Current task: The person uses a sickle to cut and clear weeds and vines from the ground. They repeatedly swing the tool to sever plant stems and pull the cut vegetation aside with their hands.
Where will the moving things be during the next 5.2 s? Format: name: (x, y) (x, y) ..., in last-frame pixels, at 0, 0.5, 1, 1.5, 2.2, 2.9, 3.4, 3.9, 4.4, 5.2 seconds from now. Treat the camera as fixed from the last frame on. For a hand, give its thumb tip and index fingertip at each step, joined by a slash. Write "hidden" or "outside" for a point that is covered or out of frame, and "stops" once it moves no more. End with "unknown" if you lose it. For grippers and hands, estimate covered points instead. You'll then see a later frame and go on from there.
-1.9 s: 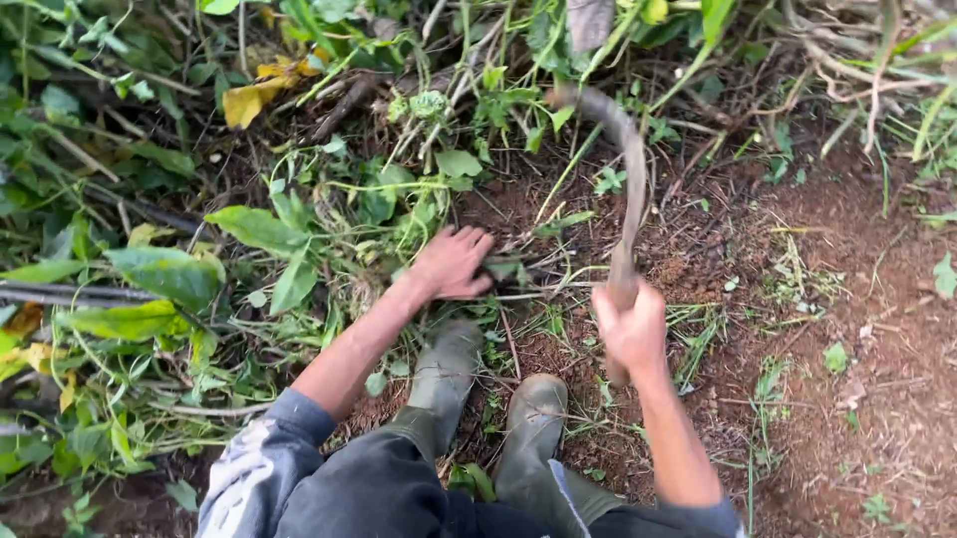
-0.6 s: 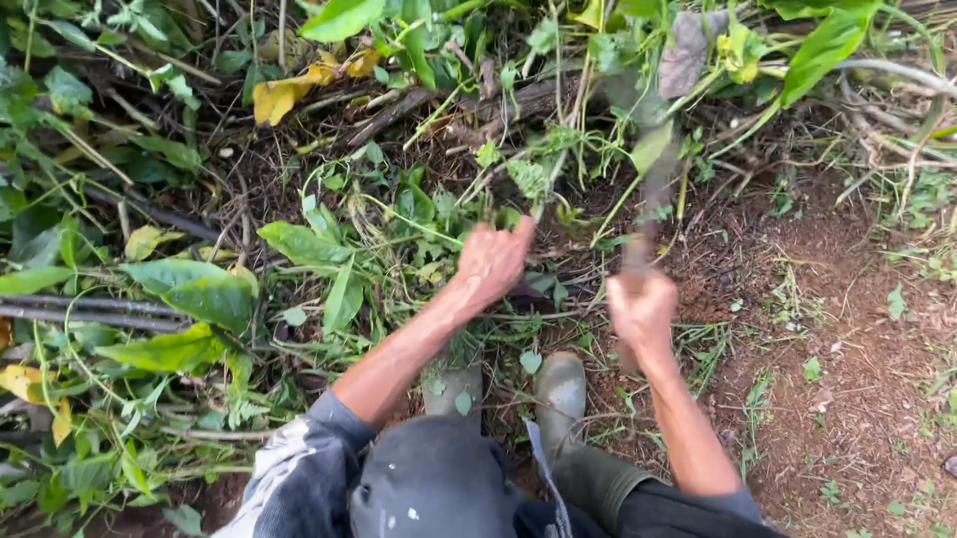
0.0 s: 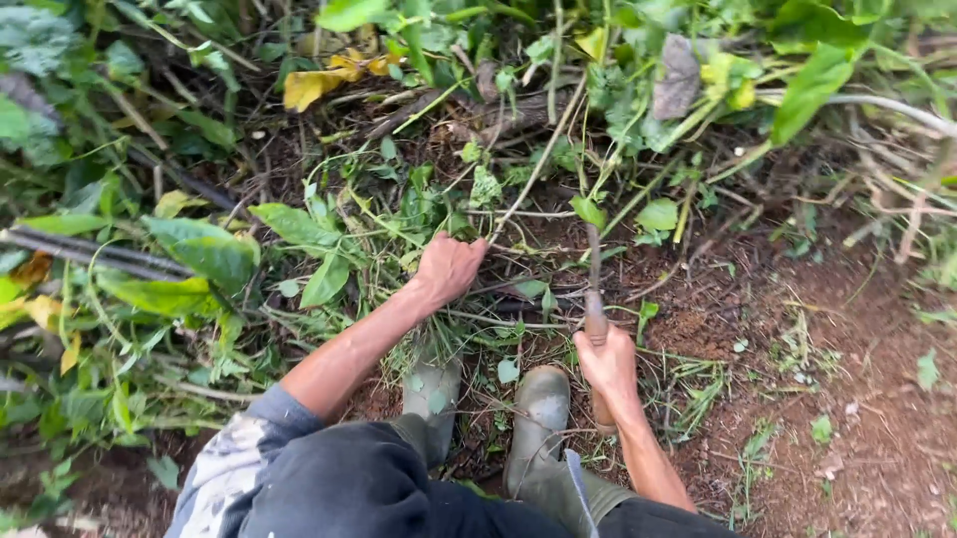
sickle with wooden handle: (594, 276) (612, 264) (626, 277) (718, 231) (603, 287) (610, 212) (600, 216) (581, 222) (593, 281) (604, 267)
left hand: (463, 262)/(467, 263) (450, 282)/(452, 280) (516, 236)/(532, 205) (548, 241)/(540, 245) (476, 244)/(467, 258) (514, 193)/(517, 142) (509, 199)/(528, 177) (545, 216)/(505, 227) (516, 231)/(504, 224) (517, 225)/(525, 209)
right hand: (578, 342)/(581, 349) (589, 331)/(591, 344) (593, 349)/(592, 355) (637, 307)/(635, 313) (585, 353)/(586, 359) (595, 291)/(602, 298) (597, 290)/(603, 297) (584, 297)/(589, 296) (581, 345)/(582, 341) (593, 338)/(595, 337)

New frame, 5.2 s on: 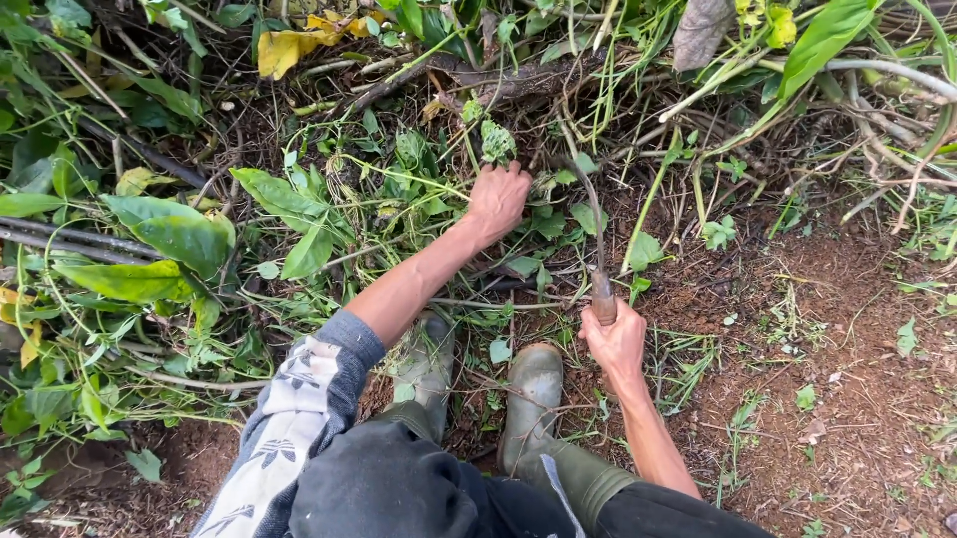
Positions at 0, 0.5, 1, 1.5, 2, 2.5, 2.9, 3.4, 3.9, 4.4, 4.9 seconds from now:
sickle with wooden handle: (600, 244) (587, 258) (575, 259) (563, 205) (571, 287) (562, 302) (585, 249) (608, 273) (701, 244) (693, 240) (788, 278)
bunch of leafy vines: (535, 191) (542, 198) (521, 192) (527, 256) (516, 222) (483, 248) (475, 207) (482, 237) hidden hidden hidden
bundle of pale vine stems: hidden hidden hidden hidden hidden hidden hidden hidden hidden (643, 155) (649, 176)
left hand: (508, 201)/(517, 185) (493, 206)/(515, 198) (477, 204)/(492, 199) (488, 248)/(514, 241) (480, 255)/(476, 187) (455, 282)/(435, 266) (452, 230)/(442, 173) (464, 278)/(471, 205) (599, 193)/(620, 144) (613, 174)/(623, 153) (606, 188)/(608, 184)
right hand: (589, 316)/(590, 315) (578, 334)/(583, 343) (569, 324)/(580, 330) (579, 263)/(583, 268) (569, 358)/(574, 364) (568, 371)/(572, 378) (577, 319)/(583, 329) (590, 343)/(591, 352) (644, 313)/(645, 326) (648, 300)/(654, 315) (678, 306)/(674, 320)

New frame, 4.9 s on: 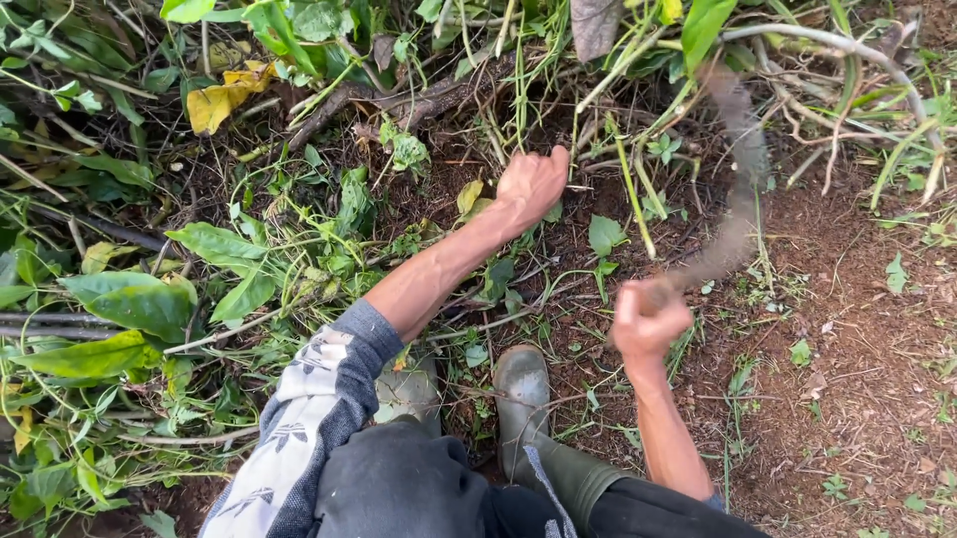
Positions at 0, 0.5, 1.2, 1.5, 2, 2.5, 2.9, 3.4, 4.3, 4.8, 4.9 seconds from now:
sickle with wooden handle: (728, 239) (612, 244) (780, 329) (640, 294) (592, 191) (529, 185) (554, 186) (547, 270) (628, 251) (529, 251) (529, 268)
bundle of pale vine stems: (586, 157) (580, 186) (556, 211) (546, 213) (520, 246) (513, 266) (484, 272) (415, 244) (416, 238) (410, 234) (388, 241)
left hand: (547, 177)/(548, 172) (536, 196)/(540, 193) (508, 209)/(511, 213) (497, 210)/(503, 214) (486, 228)/(489, 227) (495, 244)/(494, 243) (457, 269)/(458, 267) (371, 245)/(368, 242) (383, 226)/(374, 233) (374, 231)/(367, 235) (343, 229)/(326, 239)
right hand: (629, 284)/(627, 299) (596, 313)/(596, 326) (632, 331)/(633, 344) (603, 362)/(603, 376) (569, 261)/(576, 277) (550, 263)/(552, 270) (546, 269)/(553, 282) (574, 325)/(578, 338) (575, 322)/(581, 326) (557, 308)/(564, 312) (545, 321)/(559, 323)

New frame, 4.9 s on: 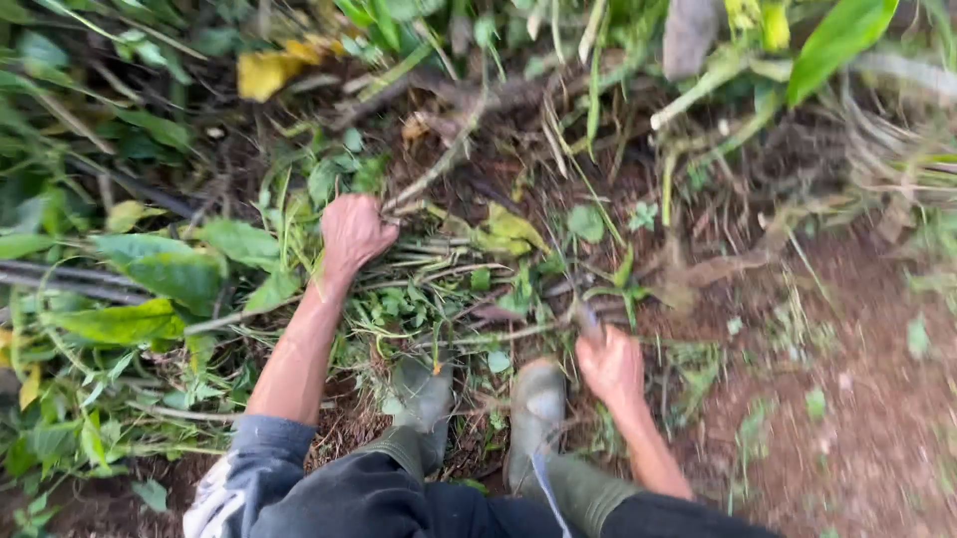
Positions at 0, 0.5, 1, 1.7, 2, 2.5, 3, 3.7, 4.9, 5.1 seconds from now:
sickle with wooden handle: (573, 288) (679, 252) (618, 243) (547, 174) (543, 177) (765, 256) (699, 294) (787, 303) (778, 263) (603, 292)
bundle of pale vine stems: (426, 239) (490, 246) (490, 246) (490, 246) (490, 246) hidden hidden hidden hidden hidden
bunch of dry tangled stems: hidden hidden hidden hidden hidden (733, 201) (733, 201) (686, 211) (573, 244) (549, 245)
left hand: (386, 223)/(366, 230) (472, 298)/(458, 249) (504, 292)/(463, 248) (487, 194)/(483, 196) (451, 170)/(444, 166) (564, 235)/(557, 234) (705, 205)/(641, 173) (679, 188)/(633, 185) (512, 224)/(509, 213) (506, 225)/(502, 218)
right hand: (583, 345)/(596, 348) (628, 329)/(629, 344) (585, 318)/(589, 338) (549, 252)/(550, 260) (544, 249)/(556, 249) (676, 314)/(673, 322) (654, 361)/(649, 368) (692, 358)/(693, 365) (652, 328)/(652, 354) (595, 365)/(587, 365)

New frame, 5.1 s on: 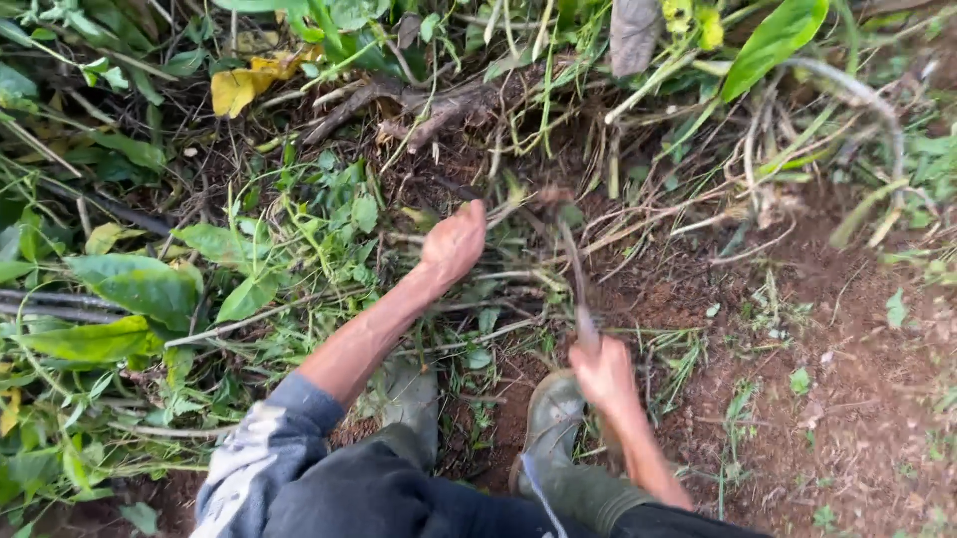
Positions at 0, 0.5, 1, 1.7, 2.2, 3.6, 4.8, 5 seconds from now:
sickle with wooden handle: (579, 284) (579, 267) (580, 285) (666, 233) (658, 261) (543, 277) (668, 254) (684, 237)
bunch of dry tangled stems: (523, 239) (513, 247) (486, 260) (480, 263) (472, 272) (472, 272) hidden hidden
left hand: (482, 223)/(479, 216) (471, 241)/(473, 228) (434, 253)/(438, 247) (432, 250)/(443, 248) (444, 210)/(446, 181) (452, 210)/(456, 208) (567, 133)/(537, 99) (554, 138)/(559, 120)
right hand: (574, 356)/(567, 356) (565, 334)/(578, 346) (578, 359)/(574, 368) (592, 308)/(592, 325) (622, 347)/(627, 357) (555, 333)/(561, 336) (613, 331)/(613, 342) (623, 315)/(623, 325)

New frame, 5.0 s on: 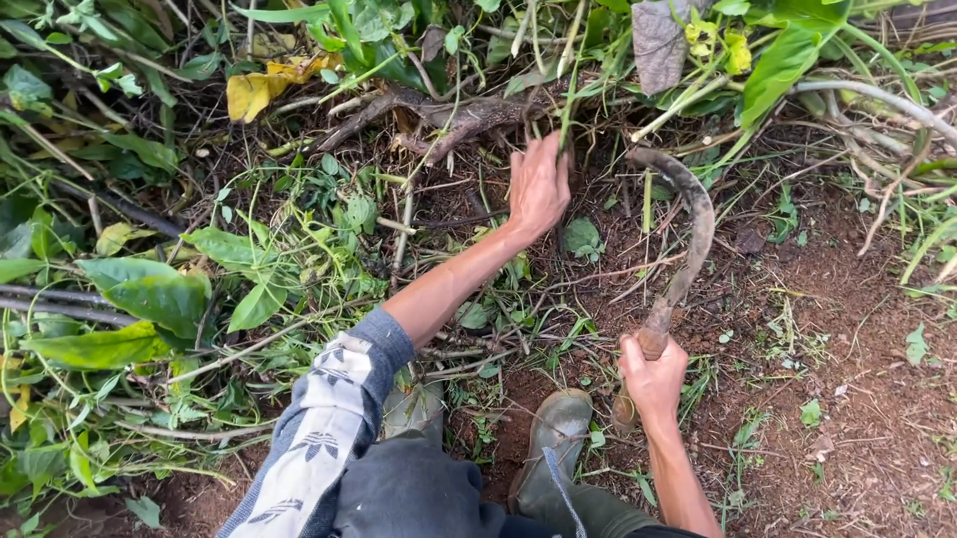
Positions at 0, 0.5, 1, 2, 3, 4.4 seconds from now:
sickle with wooden handle: (689, 266) (617, 238) (602, 266) (710, 275) (784, 298) (881, 371)
left hand: (560, 159)/(565, 141) (554, 183)/(548, 190) (512, 256)/(493, 260) (667, 180)/(667, 89) (719, 200)/(807, 156) (621, 254)/(616, 242)
right hand: (625, 343)/(625, 353) (605, 313)/(606, 321) (592, 331)/(587, 307) (649, 337)/(649, 349) (696, 357)/(694, 370) (700, 407)/(698, 421)

